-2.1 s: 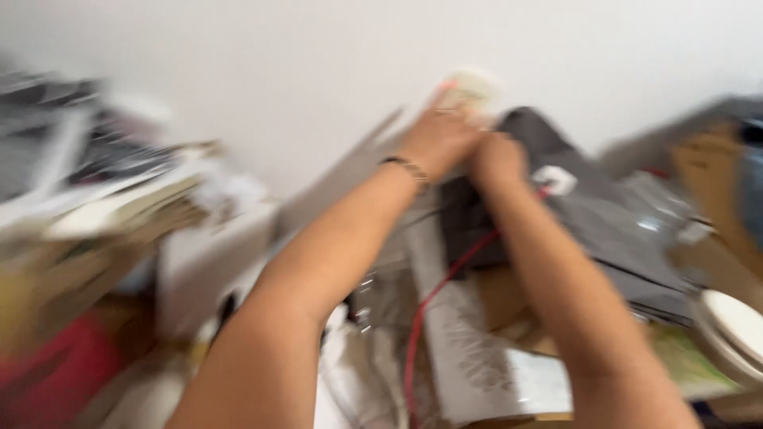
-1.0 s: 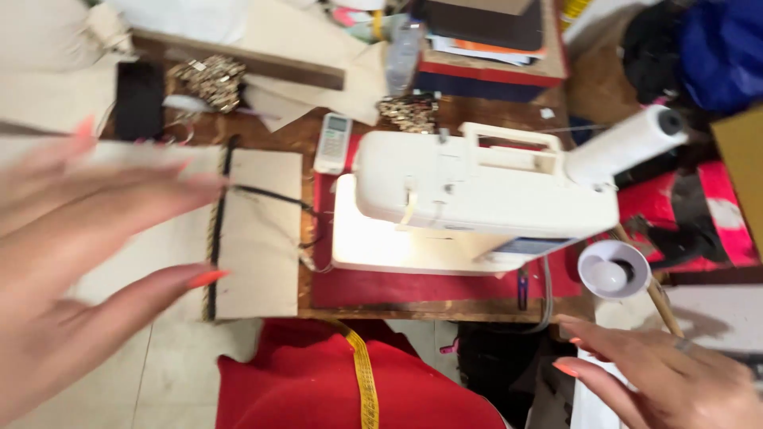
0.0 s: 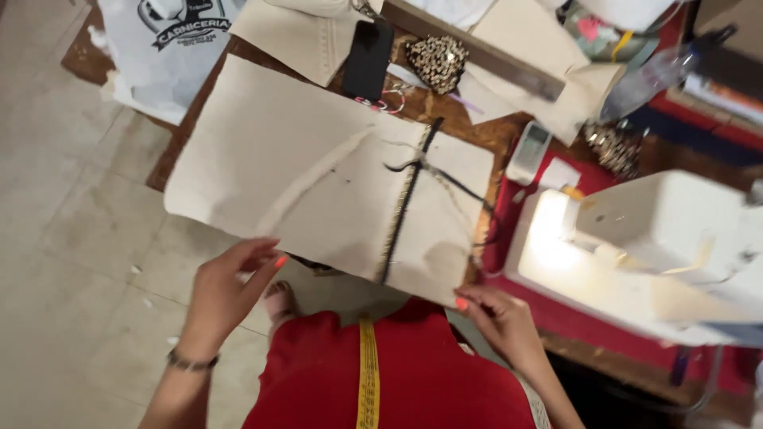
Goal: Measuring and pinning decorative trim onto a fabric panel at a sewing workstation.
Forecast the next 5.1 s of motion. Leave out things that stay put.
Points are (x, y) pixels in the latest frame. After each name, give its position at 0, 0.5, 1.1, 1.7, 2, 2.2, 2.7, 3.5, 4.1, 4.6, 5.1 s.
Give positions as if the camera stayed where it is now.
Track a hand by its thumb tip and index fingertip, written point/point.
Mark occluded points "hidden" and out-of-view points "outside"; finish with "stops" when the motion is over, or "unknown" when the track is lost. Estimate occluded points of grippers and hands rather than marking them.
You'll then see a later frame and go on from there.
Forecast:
white lace strip: (316, 176) (328, 155) (325, 170) (296, 159) (284, 154) stops
left hand: (282, 259)/(278, 243) (286, 203)/(290, 182) (293, 209)/(289, 184) (257, 232)/(262, 233) (248, 234)/(253, 241) (246, 235)/(249, 243) (245, 232)/(245, 243) (244, 234)/(247, 243) (235, 234)/(239, 242) (242, 234)/(244, 246) (202, 181)/(213, 170)
right hand: (464, 300)/(456, 290) (341, 243)/(347, 235) (353, 138)/(362, 143) (316, 105)/(326, 108) (301, 96)/(310, 89) (310, 94)/(315, 90) (312, 85)/(315, 83) (313, 83)/(317, 76) (312, 82)/(317, 76) (310, 78)/(316, 76) (310, 119)/(310, 95)

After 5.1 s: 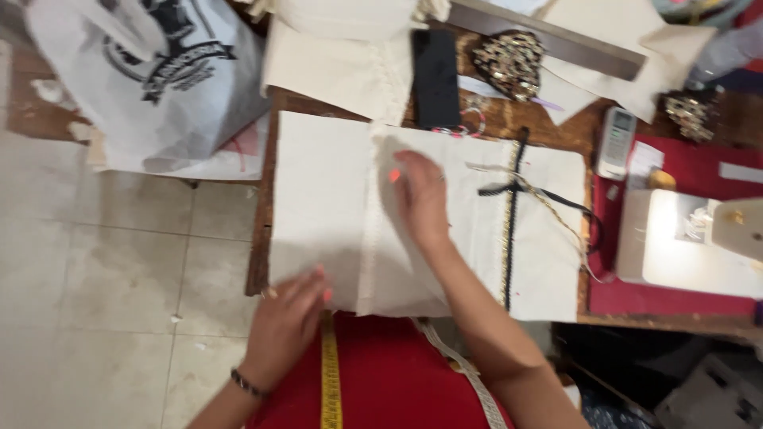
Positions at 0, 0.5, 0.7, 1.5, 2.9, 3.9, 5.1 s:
left hand: (328, 294)/(331, 276) (386, 204)/(369, 153) (389, 205)/(372, 155) (391, 204)/(379, 155) (345, 257)/(328, 213) stops
right hand: (400, 180)/(398, 156) (550, 264)/(558, 244) (533, 276)/(557, 256) (533, 282)/(560, 263) (545, 188)/(548, 179) (403, 75)/(456, 65) (562, 187)/(590, 169)

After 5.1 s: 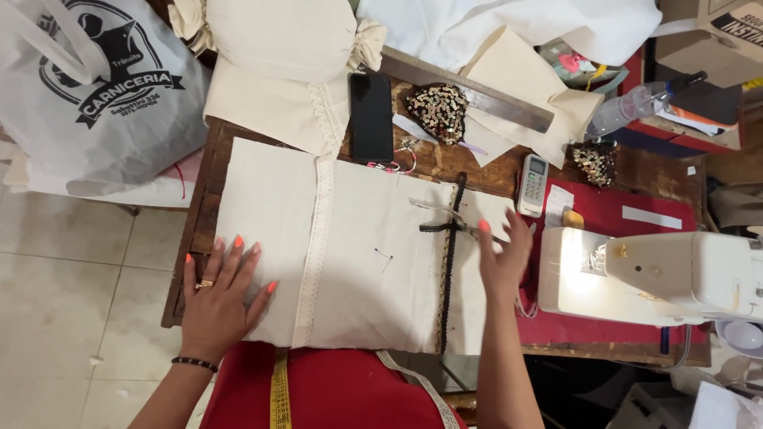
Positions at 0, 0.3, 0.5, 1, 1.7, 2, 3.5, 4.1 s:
gold sequin trim strip: (470, 230) (470, 230) (470, 230) (470, 230) (471, 231) (476, 266) (344, 347) (400, 314)
left hand: (272, 287)/(256, 248) (270, 287)/(256, 248) (269, 287)/(257, 248) (265, 286)/(255, 248) (287, 280)/(275, 246) (369, 317)/(369, 269) (231, 347)/(229, 342) (313, 340)/(313, 331)
right hand: (481, 224)/(506, 208) (512, 265)/(524, 258) (511, 264)/(519, 256) (506, 259)/(508, 254) (476, 243)/(482, 240) (485, 284)/(481, 279) (456, 363)/(456, 353) (499, 337)/(499, 335)

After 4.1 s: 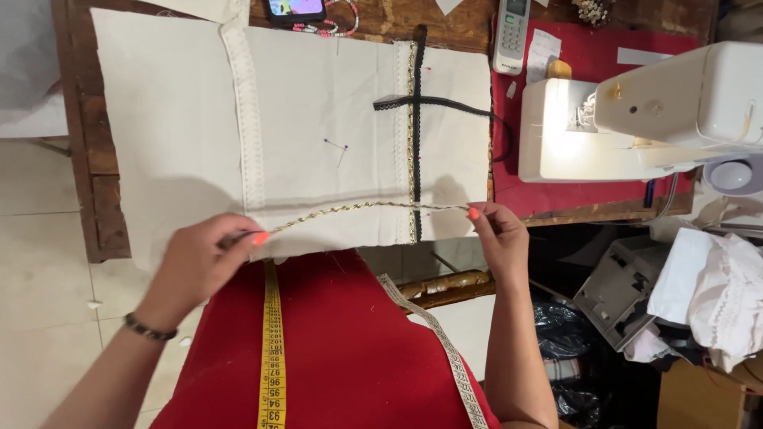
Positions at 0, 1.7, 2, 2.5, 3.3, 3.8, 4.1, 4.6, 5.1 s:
gold sequin trim strip: (364, 204) (414, 213) stops
black lace strip: (459, 106) (359, 174) (260, 318) (299, 231) (290, 246) (282, 258) (305, 219) (293, 220) (285, 237)
left hand: (263, 244)/(264, 234) (227, 315)/(216, 219) (226, 353)/(243, 341) (196, 300)/(184, 300) (199, 315)/(190, 314) (222, 227)/(222, 206) (305, 247)/(303, 230) (249, 252)/(260, 245) (193, 240)/(211, 216)
right hand: (473, 210)/(474, 209) (412, 292)/(404, 287) (259, 337)/(248, 323) (271, 208)/(261, 189) (245, 232)/(226, 212) (272, 260)/(274, 268) (294, 184)/(283, 195) (346, 183)/(323, 178) (417, 241)/(406, 232)

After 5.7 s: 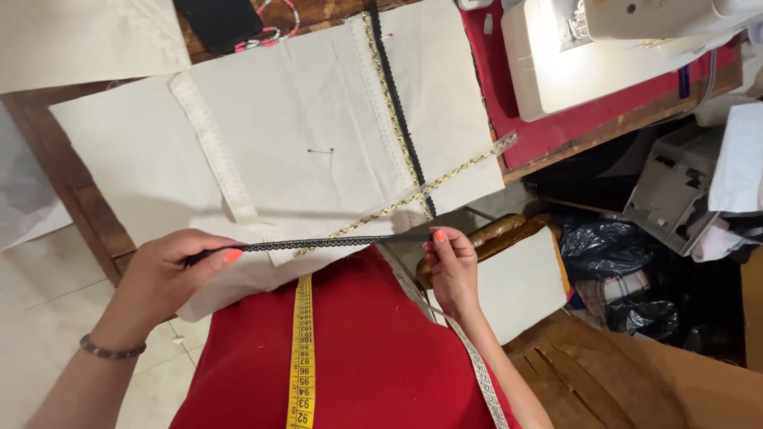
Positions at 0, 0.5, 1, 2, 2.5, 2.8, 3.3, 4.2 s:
black lace strip: (322, 242) (331, 210) (328, 206) (310, 207) (297, 211) (290, 208) (284, 210) (208, 189)
left hand: (232, 258)/(240, 250) (225, 196)/(223, 192) (224, 193)/(219, 188) (194, 191)/(188, 188) (178, 193)/(172, 189) (163, 188)/(160, 184) (150, 187)/(151, 180) (120, 95)/(119, 88)
right hand: (439, 234)/(436, 233) (436, 230)/(435, 227) (434, 224)/(433, 223) (428, 225)/(427, 223) (421, 230)/(421, 228) (418, 233)/(417, 232) (414, 236)/(414, 233) (302, 306)/(303, 290)

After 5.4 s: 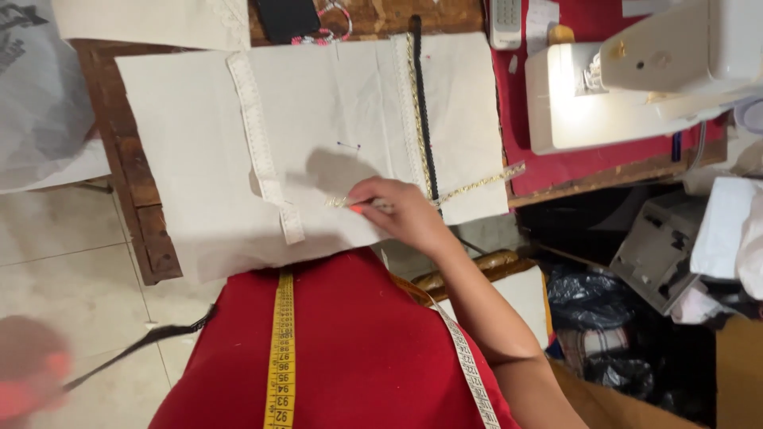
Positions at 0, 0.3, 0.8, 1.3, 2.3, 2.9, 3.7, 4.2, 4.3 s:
gold sequin trim strip: (439, 200) (435, 147) (444, 31) (309, 182) (359, 160) (328, 182) (316, 213) (296, 212) (285, 205)
black lace strip: (149, 340) (256, 257) (451, 267) (314, 288) (343, 183) (282, 253) (265, 290) (273, 249) (273, 231)
left hand: (80, 365)/(82, 344) (237, 312)/(241, 282) (482, 207)/(494, 160) (298, 258)/(295, 222) (336, 157)/(338, 145) (271, 251)/(284, 217) (247, 283)/(261, 231) (228, 273)/(187, 219) (219, 263)/(172, 205)
right hand: (358, 212)/(352, 195) (436, 128)/(437, 106) (475, 68)/(481, 39) (333, 217)/(333, 188) (370, 170)/(368, 160) (332, 212)/(328, 191) (318, 245)/(317, 226) (305, 237)/(340, 229) (301, 221)/(316, 215)

